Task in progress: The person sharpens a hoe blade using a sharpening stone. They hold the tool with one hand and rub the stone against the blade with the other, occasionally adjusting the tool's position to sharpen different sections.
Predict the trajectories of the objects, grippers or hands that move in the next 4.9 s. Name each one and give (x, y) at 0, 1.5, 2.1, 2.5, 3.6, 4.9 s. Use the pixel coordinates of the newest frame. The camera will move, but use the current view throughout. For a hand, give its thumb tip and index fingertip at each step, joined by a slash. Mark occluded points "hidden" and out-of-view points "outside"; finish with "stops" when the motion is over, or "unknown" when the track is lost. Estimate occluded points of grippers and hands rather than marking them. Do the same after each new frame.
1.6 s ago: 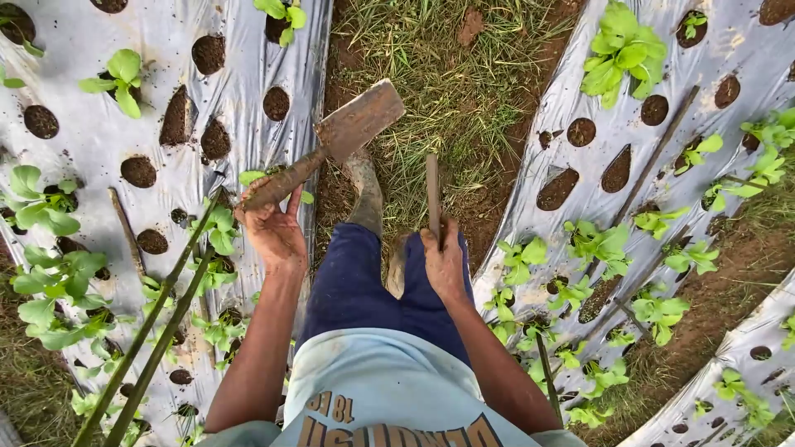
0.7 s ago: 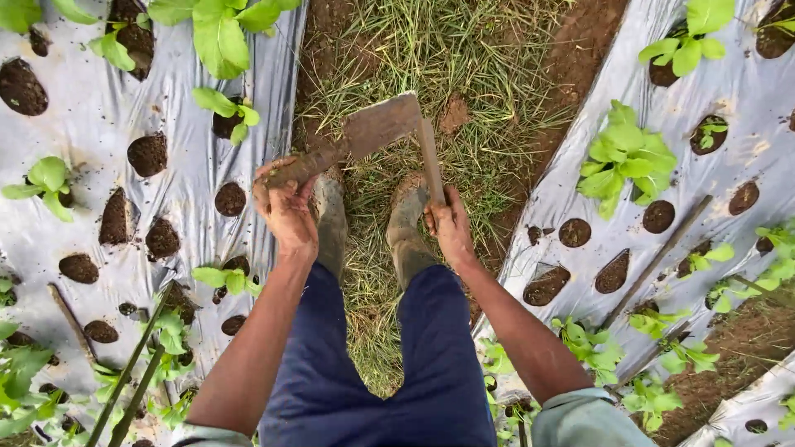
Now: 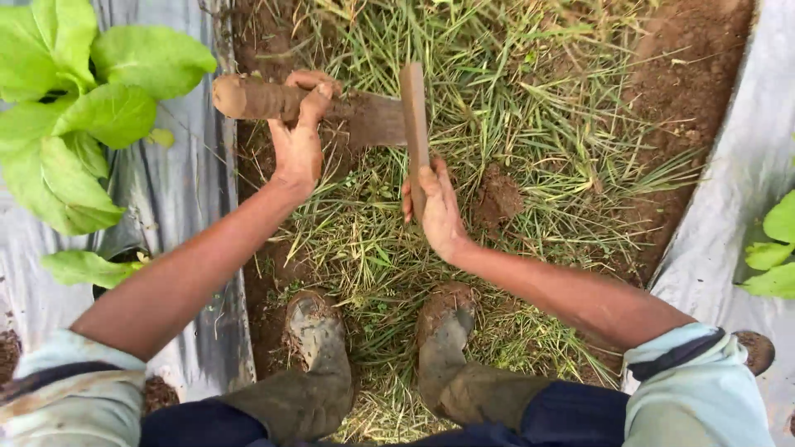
small hoe with muddy wooden handle: (335, 109) (370, 34) (364, 15) (363, 21) (313, 29) (145, 335)
flat rectangular sharpening stone: (416, 137) (487, 104) (493, 195) stops
left hand: (327, 96)/(325, 96) (279, 13)/(287, 22) (226, 13)/(245, 35) (240, 30)/(260, 59) (172, 22)/(194, 45) (65, 318)/(79, 328)
right hand: (427, 169)/(416, 157) (466, 81)/(479, 58) (561, 30)/outside outside outside (247, 69)/(240, 66)

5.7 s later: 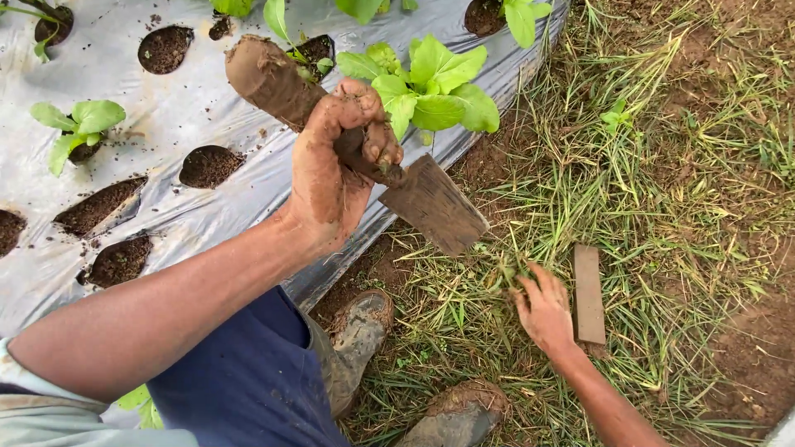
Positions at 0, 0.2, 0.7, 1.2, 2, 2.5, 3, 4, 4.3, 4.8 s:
small hoe with muddy wooden handle: (379, 171) (362, 159) (457, 177) (479, 203) (492, 220) (530, 217) (525, 227) (543, 241) (535, 242) (539, 246)
left hand: (360, 113)/(360, 110) (327, 93)/(330, 101) (416, 94)/(431, 107) (461, 92)/(483, 132) (509, 123)/(518, 185) (535, 209)/(549, 166) (535, 190)/(527, 172) (521, 227)/(545, 215) (534, 225)/(529, 210) (518, 228)/(555, 182)
right hand: (514, 292)/(517, 276) (581, 282)/(608, 270) (599, 231)/(582, 225) (505, 242)/(481, 222) (481, 251)/(481, 235) (511, 238)/(509, 235) (509, 247)/(517, 244) (520, 259)/(536, 216) (513, 261)/(522, 237) (517, 263)/(524, 240)

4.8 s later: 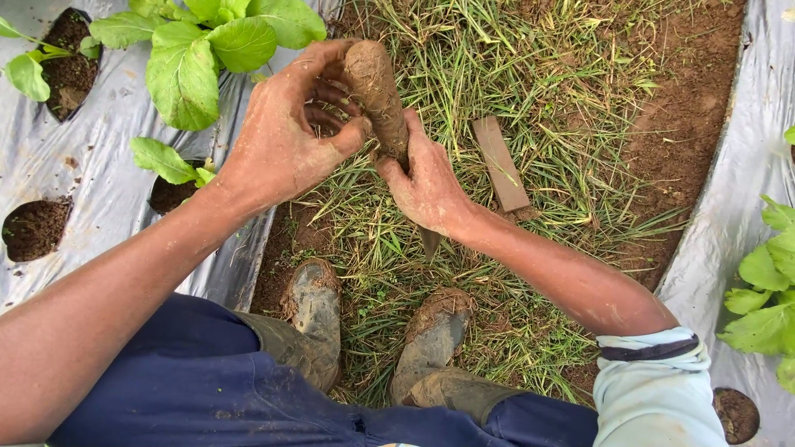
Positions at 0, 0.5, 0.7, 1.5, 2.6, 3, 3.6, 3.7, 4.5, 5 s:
small hoe with muddy wooden handle: (393, 134) (394, 169) (392, 172) (414, 150) (404, 169) (421, 153) (419, 152) (418, 152) (439, 132) (426, 142)
left hand: (353, 128)/(358, 49) (366, 157)/(372, 148) (363, 151)/(369, 135) (383, 141)/(393, 51) (355, 110)/(356, 107) (353, 146)/(354, 139) (390, 130)/(396, 89) (387, 132)/(394, 95) (386, 117)/(394, 67) (406, 112)/(386, 69)
right hand: (388, 161)/(382, 133) (392, 195)/(394, 174) (394, 197)/(396, 174) (408, 178)/(401, 151) (411, 189)/(414, 159) (414, 174)/(405, 139) (413, 179)/(412, 150) (414, 181)/(411, 152) (425, 153)/(419, 147) (415, 173)/(400, 135)

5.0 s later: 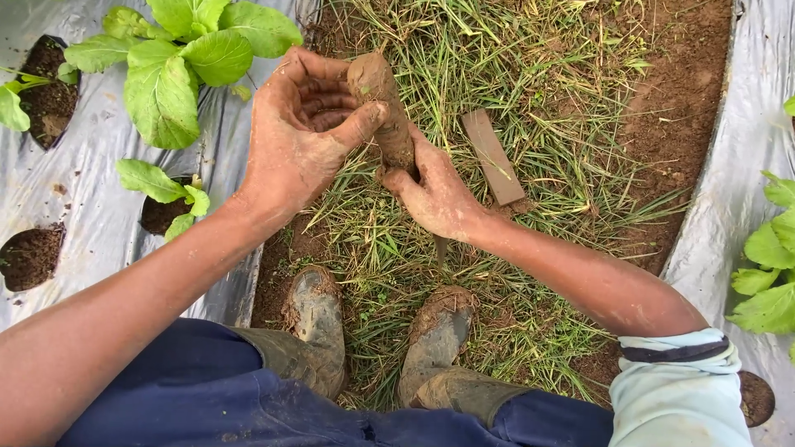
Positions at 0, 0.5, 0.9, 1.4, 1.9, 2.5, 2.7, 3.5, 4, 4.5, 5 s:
small hoe with muddy wooden handle: (399, 149) (414, 151) (414, 156) (414, 142) (436, 138) (406, 158) (400, 161) (438, 131) (472, 107) (397, 162) (389, 198)
left hand: (373, 122)/(349, 83) (350, 121)/(350, 55) (372, 120)/(366, 82) (370, 138)/(365, 120) (364, 188)/(386, 175) (374, 130)/(347, 89) (367, 128)/(341, 98) (349, 185)/(369, 179) (374, 194)/(368, 194) (427, 181)/(402, 136) (391, 221)/(409, 184)
right hand: (394, 179)/(375, 144) (415, 180)/(398, 169) (419, 185)/(395, 176) (408, 166)/(402, 163) (426, 153)/(413, 146) (411, 184)/(392, 175) (403, 190)/(390, 187) (421, 145)/(412, 134) (440, 108)/(451, 93) (408, 170)/(400, 139) (409, 202)/(406, 170)

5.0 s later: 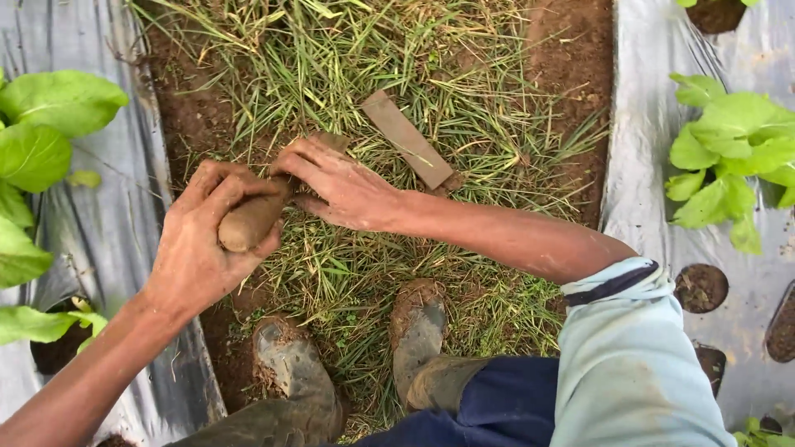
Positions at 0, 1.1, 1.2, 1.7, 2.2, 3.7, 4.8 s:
small hoe with muddy wooden handle: (267, 209) (253, 194) (262, 195) (262, 140) (260, 136) (272, 139) (306, 159)
flat rectangular sharpening stone: (406, 139) (393, 116) (397, 110) (429, 75) (456, 71) (320, 118) (337, 113)
left hand: (276, 235)/(277, 189) (234, 228)/(230, 201) (252, 248)/(249, 232) (218, 232)/(214, 193) (222, 234)/(213, 200) (253, 232)/(241, 207) (263, 242)/(263, 217)
right hand: (300, 200)/(277, 170) (417, 158)/(432, 124) (421, 148)/(435, 116) (458, 110)/(438, 101) (480, 79)/(446, 61) (374, 164)/(355, 127) (360, 144)/(347, 99)

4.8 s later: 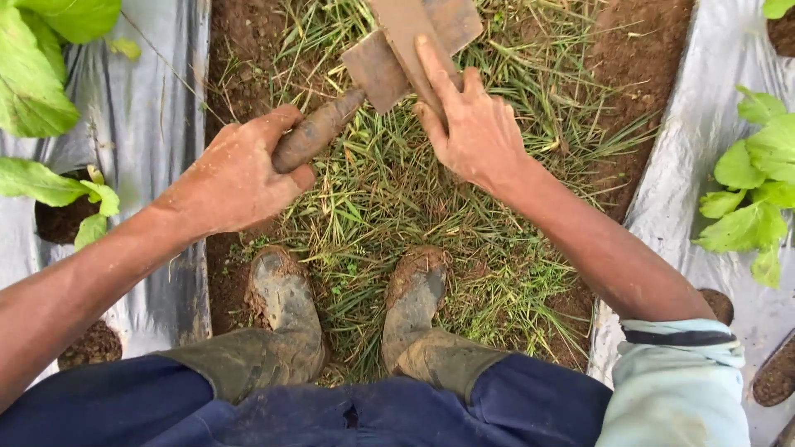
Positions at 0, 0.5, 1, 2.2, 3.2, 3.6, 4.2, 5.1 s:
small hoe with muddy wooden handle: (363, 94) (345, 82) (356, 97) (348, 70) (343, 66) (342, 65) (343, 78) (370, 92)
flat rectangular sharpening stone: (415, 47) (381, 81) (405, 45) (529, 68) (492, 53) (476, 52) (459, 34) (428, 45)
left hand: (295, 172)/(300, 147) (286, 170)/(294, 135) (291, 177)/(303, 138) (286, 164)/(290, 130) (281, 165)/(285, 128) (282, 163)/(284, 127) (279, 165)/(284, 134) (302, 172)/(302, 117)
right hand: (418, 98)/(423, 40) (404, 140)/(396, 88) (419, 109)/(421, 54) (528, 93)/(542, 71) (484, 110)/(520, 62) (476, 116)/(507, 69) (455, 88)/(472, 41) (434, 105)/(444, 49)

